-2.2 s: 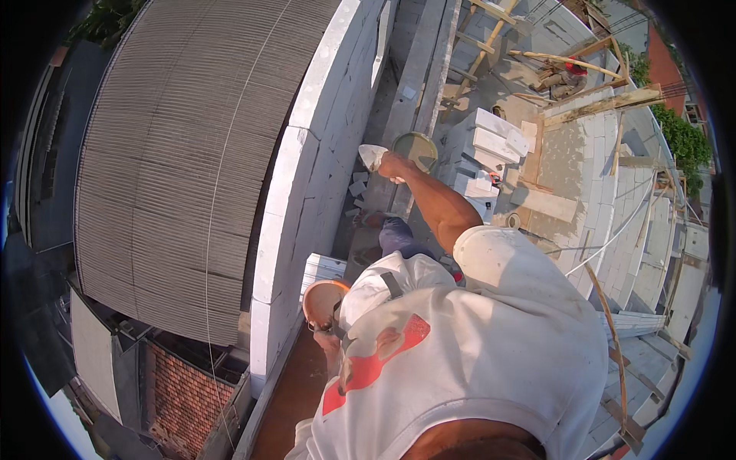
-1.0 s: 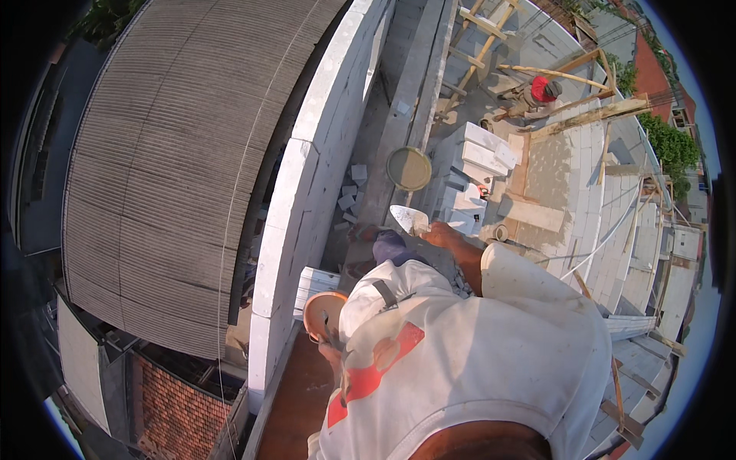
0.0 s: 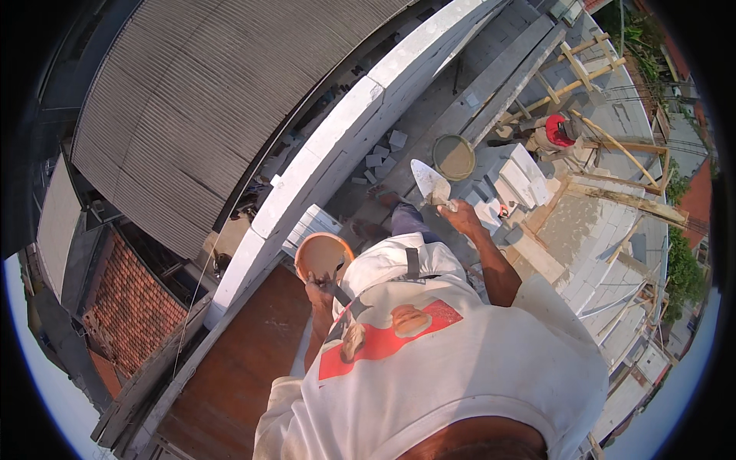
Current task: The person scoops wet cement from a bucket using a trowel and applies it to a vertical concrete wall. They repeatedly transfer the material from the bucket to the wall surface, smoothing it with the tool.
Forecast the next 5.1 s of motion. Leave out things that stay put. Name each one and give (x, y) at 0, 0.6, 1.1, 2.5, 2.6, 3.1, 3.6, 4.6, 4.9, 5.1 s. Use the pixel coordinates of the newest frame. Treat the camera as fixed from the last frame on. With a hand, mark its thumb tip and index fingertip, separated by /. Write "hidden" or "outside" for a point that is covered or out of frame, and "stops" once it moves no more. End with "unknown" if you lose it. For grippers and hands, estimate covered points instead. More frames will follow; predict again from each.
pointed metal trowel: (432, 185) (347, 83) stops
orange plastic water bucket: (324, 260) (331, 270) (344, 276) (350, 257) stops
left hand: (309, 273)/(314, 274) (328, 290)/(333, 288) (346, 296)/(348, 295) (361, 276)/(363, 277) (362, 277)/(363, 277) (366, 277)/(369, 278) stops
right hand: (437, 207)/(449, 201) (365, 112)/(374, 99) stops

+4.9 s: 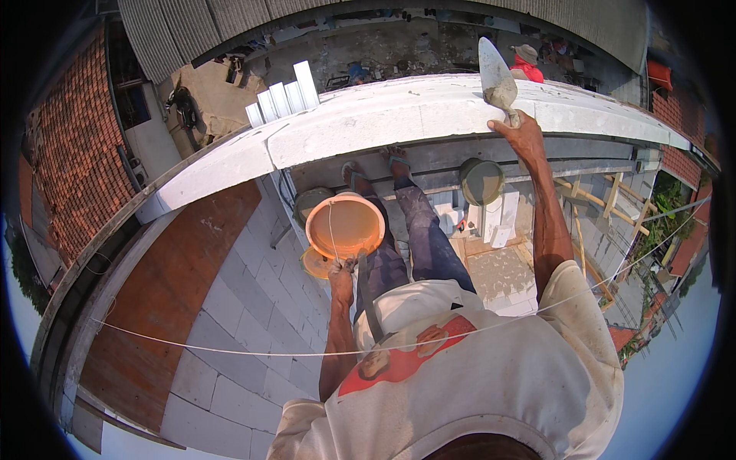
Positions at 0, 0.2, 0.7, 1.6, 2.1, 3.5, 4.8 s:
pointed metal trowel: (498, 79) (498, 79) (499, 79) (283, 225) (405, 195) (412, 188) (419, 190)
orange plastic water bucket: (345, 228) (345, 228) (343, 227) (338, 239) (336, 229) (331, 236) (351, 231)
left hand: (351, 258)/(352, 257) (350, 259)/(351, 256) (342, 258)/(348, 259) (336, 259)/(340, 261) (335, 260)/(340, 261) (329, 267)/(332, 270) (342, 266)/(343, 268)
right hand: (490, 123)/(505, 121) (490, 124)/(505, 121) (489, 124)/(504, 121) (335, 247)/(328, 228) (430, 228)/(434, 218) (432, 223)/(437, 220) (436, 222)/(439, 223)

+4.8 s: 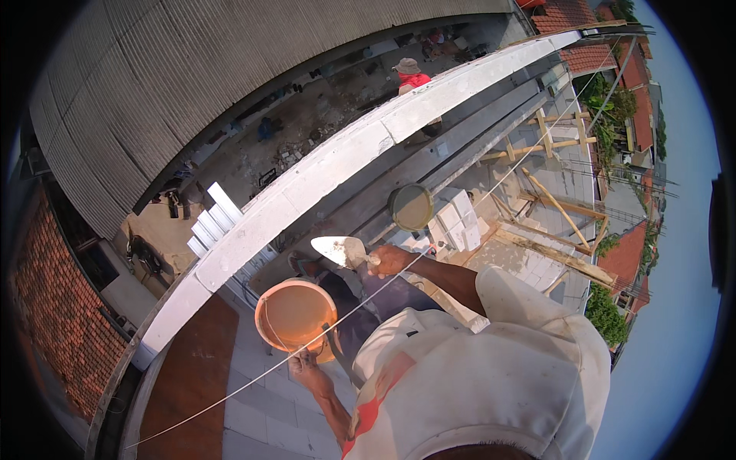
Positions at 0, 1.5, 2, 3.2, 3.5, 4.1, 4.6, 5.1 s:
pointed metal trowel: (343, 252) (286, 329) (232, 457) hidden hidden hidden hidden hidden
orange plastic water bucket: (296, 316) (256, 385) (291, 444) hidden hidden hidden hidden hidden
left hand: (302, 347)/(305, 348) (289, 381)/(283, 381) (286, 443)/(268, 433) unknown
right hand: (371, 271)/(376, 269) (297, 339)/(282, 329) (272, 456)/(264, 447) unknown

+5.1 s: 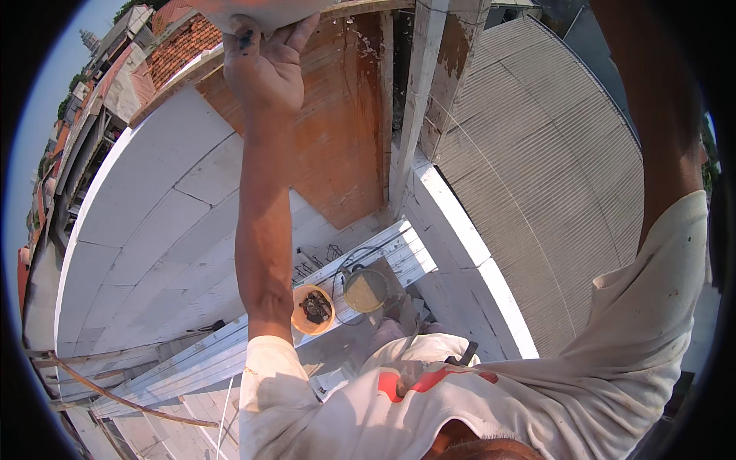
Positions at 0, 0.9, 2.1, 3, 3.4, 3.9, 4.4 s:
pointed metal trowel: hidden (386, 220) (445, 365) (437, 360) (429, 353) stops
orange plastic water bucket: (259, 11) (400, 270) (461, 369) (445, 373) (436, 365) stops
left hand: (245, 19)/outside (359, 299)/(364, 298) (378, 350)/(368, 332) (361, 316)/(368, 312) (372, 313)/(376, 306) (370, 301)/(374, 292) (368, 308)/(374, 294)
right hand: outside (401, 281)/(395, 273) (439, 380)/(440, 381) (428, 378)/(431, 377) (421, 373)/(422, 370) stops

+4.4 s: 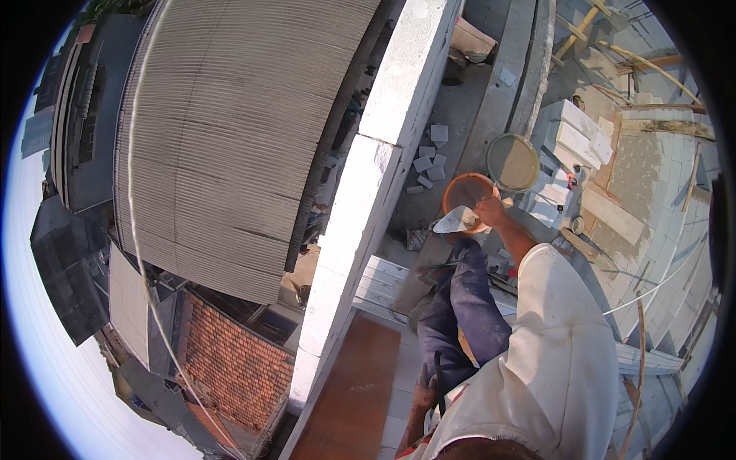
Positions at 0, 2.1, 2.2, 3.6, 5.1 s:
pointed metal trowel: (459, 221) (398, 312) (399, 314) (357, 380) (308, 409)
orange plastic water bucket: (470, 200) (462, 271) (462, 271) hidden hidden
olive green cement bucket: hidden (436, 313) (436, 313) (404, 386) (386, 381)
left hand: (437, 375)/(424, 363) (461, 304)/(465, 302) (462, 303)/(466, 301) (444, 380)/(437, 377) (428, 374)/(420, 371)
right hand: (481, 213)/(480, 213) (416, 304)/(407, 299) (417, 306)/(408, 301) (357, 377)/(347, 368) (308, 411)/(312, 401)

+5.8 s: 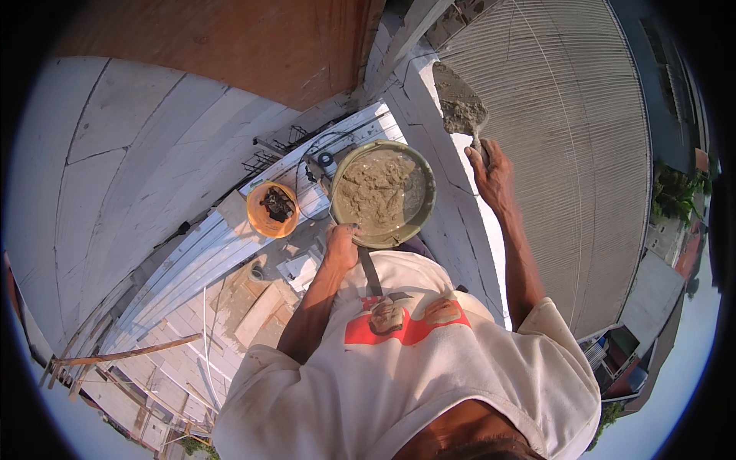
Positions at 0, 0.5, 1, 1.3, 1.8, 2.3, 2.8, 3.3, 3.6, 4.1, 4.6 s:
pointed metal trowel: (460, 103) (413, 202) (397, 215) (398, 201) (456, 117) (474, 29) (410, 196) (393, 210) (395, 200) (453, 38) (472, 117)
right hand: (467, 151)/(477, 146) (420, 196)/(420, 185) (413, 223)/(413, 214) (425, 230)/(427, 223) (480, 161)/(477, 172) (471, 74)/(480, 67) (431, 190)/(434, 181) (414, 218)/(413, 205) (431, 230)/(429, 218) (471, 78)/(474, 78) (479, 166)/(488, 161)

